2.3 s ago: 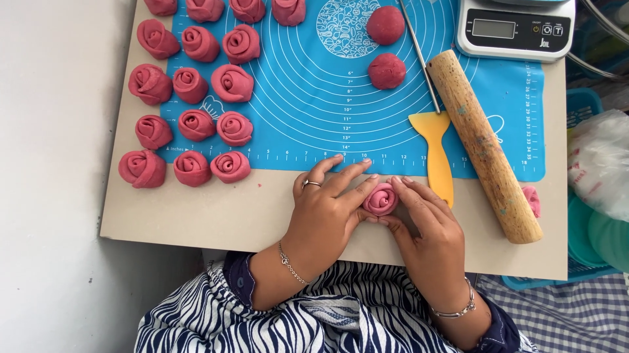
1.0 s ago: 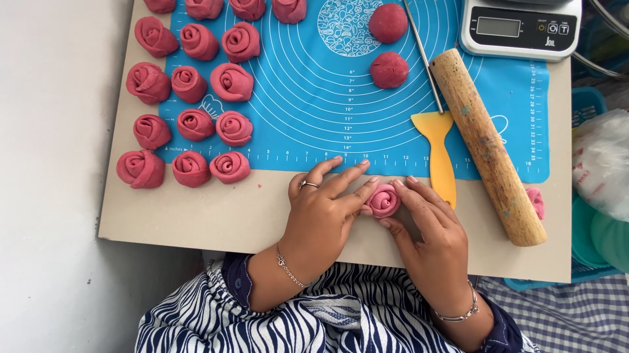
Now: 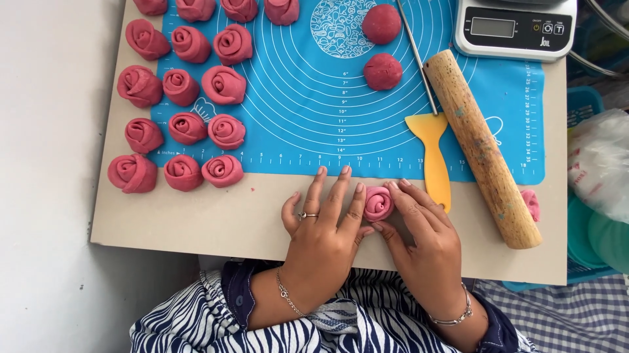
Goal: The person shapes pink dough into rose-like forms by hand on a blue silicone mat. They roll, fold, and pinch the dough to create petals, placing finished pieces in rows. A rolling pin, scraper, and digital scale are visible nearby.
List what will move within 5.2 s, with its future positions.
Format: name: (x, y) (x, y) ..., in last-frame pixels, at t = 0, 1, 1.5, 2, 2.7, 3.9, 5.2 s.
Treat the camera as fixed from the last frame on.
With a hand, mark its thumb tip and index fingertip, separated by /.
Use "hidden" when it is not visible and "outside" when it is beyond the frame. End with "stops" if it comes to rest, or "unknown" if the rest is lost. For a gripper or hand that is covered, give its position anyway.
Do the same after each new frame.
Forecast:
left hand: (372, 223)/(364, 189) (355, 209)/(372, 184) (353, 212)/(362, 182) (350, 205)/(360, 182) (365, 214)/(366, 186) stops
right hand: (382, 219)/(388, 188) (380, 221)/(392, 188) (388, 221)/(397, 190) (387, 221)/(396, 191) (379, 223)/(393, 194) (375, 223)/(392, 191) (366, 225)/(389, 184)

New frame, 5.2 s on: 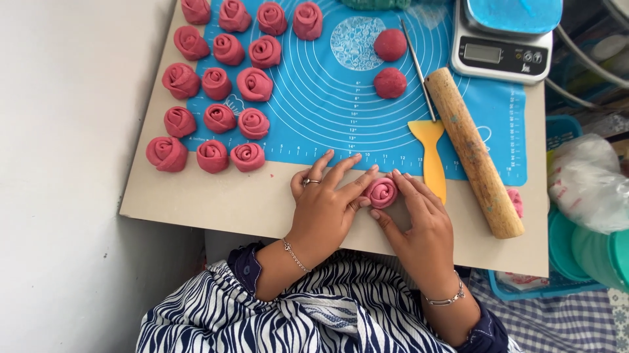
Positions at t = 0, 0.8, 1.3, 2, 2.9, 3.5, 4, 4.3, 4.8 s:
light pink dough rose: (381, 192) (378, 209) (335, 108) (300, 60) stops
dark pink dough ball: (390, 83) (390, 83) (390, 83) (390, 83) (390, 83) (388, 83) (386, 83) (386, 85) (364, 148)
left hand: (370, 200)/(378, 172) (368, 215)/(378, 191) (318, 133)/(311, 80) (317, 129)/(284, 70) (322, 118)/(283, 55) (325, 124)/(295, 55) (345, 142)/(354, 116) (345, 143)/(353, 117) (361, 155)/(362, 133)
right hand: (372, 211)/(394, 175) (376, 222)/(386, 195) (326, 149)/(330, 88) (303, 72)/(298, 40) (305, 72)/(308, 43) (334, 47)/(334, 11) (394, 87)/(400, 74) (382, 94)/(393, 71) (357, 166)/(360, 127)

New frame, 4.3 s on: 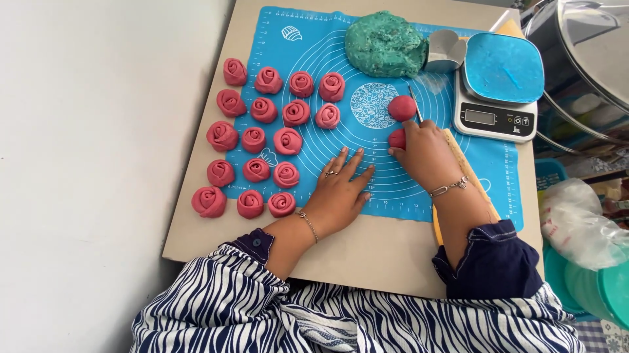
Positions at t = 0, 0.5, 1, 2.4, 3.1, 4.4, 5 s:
dark pink dough ball: (399, 140) (387, 202) (390, 227) (397, 224) (389, 232) (376, 224) (387, 203)
small pink dough scrap: (515, 247) (515, 247) (515, 247) (518, 260) (517, 238) (520, 233) (520, 233)
left hand: (366, 193)/(373, 170) (386, 210)/(384, 188) (396, 239)/(384, 213) (408, 231)/(401, 204) (400, 239)/(401, 220) (379, 228)/(376, 204) (390, 212)/(388, 185)
right hand: (396, 149)/(406, 129) (381, 217)/(384, 185) (543, 284)/(549, 278) (536, 256)/(525, 246) (537, 247)/(531, 234) (395, 194)/(384, 189) (389, 207)/(381, 195)

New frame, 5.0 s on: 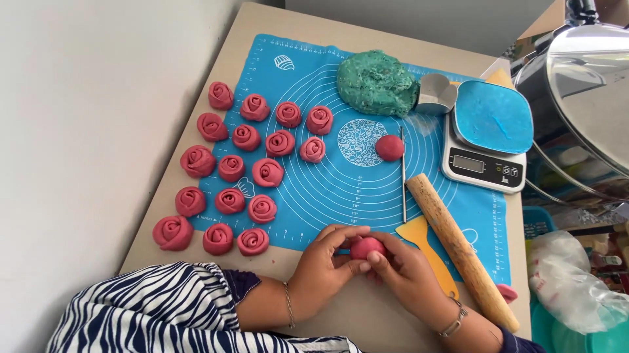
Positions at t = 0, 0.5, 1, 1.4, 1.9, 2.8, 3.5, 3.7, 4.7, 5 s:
dark pink dough ball: (367, 251) (373, 252) (366, 250) (362, 254) (366, 256) (367, 268) (369, 249) (371, 248) (374, 241) (381, 239)
left hand: (369, 263)/(368, 231) (367, 256)/(364, 234) (364, 247)/(372, 245) (362, 250)/(367, 243) (376, 270)/(370, 262) (376, 270)/(355, 279) (369, 262)/(371, 250) (369, 260)/(370, 241) (375, 261)/(368, 235) (376, 261)/(373, 238)
right hand: (368, 255)/(362, 240) (374, 256)/(369, 251) (383, 247)/(365, 229) (380, 255)/(365, 243) (382, 257)/(376, 252) (376, 263)/(373, 256) (378, 254)/(372, 241) (383, 248)/(375, 240) (371, 232)/(358, 216) (377, 234)/(364, 224)

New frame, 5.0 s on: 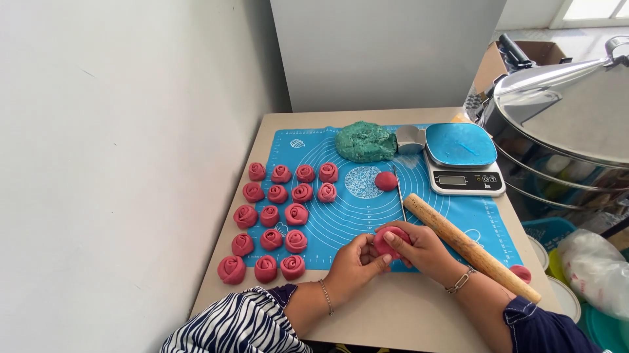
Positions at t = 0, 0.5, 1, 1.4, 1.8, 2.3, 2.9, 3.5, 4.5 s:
dark pink dough ball: (391, 241) (393, 244) (395, 244) (392, 244) (390, 244) (390, 245) (385, 244) (395, 255) (398, 251)
left hand: (390, 258)/(386, 244) (389, 253)/(390, 245) (390, 254)/(389, 251) (388, 255)/(388, 250) (384, 250)/(386, 249) (382, 245)/(386, 247) (393, 250)/(389, 248) (398, 263)/(387, 257) (404, 263)/(400, 267)
right hand: (385, 236)/(376, 235) (387, 237)/(379, 238) (381, 241)/(379, 243) (379, 243)/(377, 244) (377, 238)/(374, 236) (379, 235)/(374, 236) (389, 225)/(378, 233) (395, 237)/(398, 249) (403, 239)/(403, 245)

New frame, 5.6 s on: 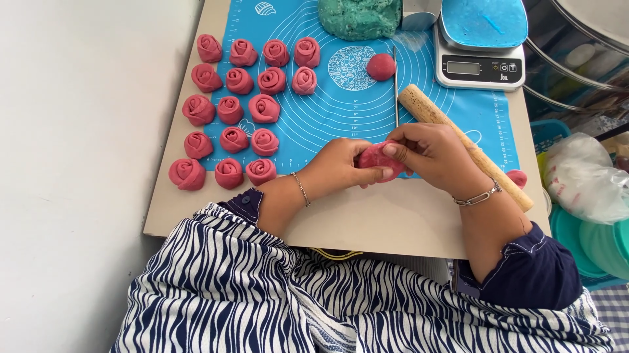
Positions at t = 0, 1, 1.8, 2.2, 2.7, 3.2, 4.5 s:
dark pink dough ball: (380, 162) (377, 156) (379, 162) (380, 160) (375, 140) stops
left hand: (387, 174)/(376, 173) (378, 163)/(373, 165) (379, 161)/(373, 163) (384, 161)/(377, 173) (380, 145)/(378, 148) (378, 155)/(375, 153) (373, 144)/(372, 138)
right hand: (386, 149)/(387, 149) (383, 145)/(382, 146) (377, 145)/(372, 146) (383, 141)/(375, 147) (380, 147)/(375, 128) (380, 148)/(373, 141) (379, 152)/(377, 134)

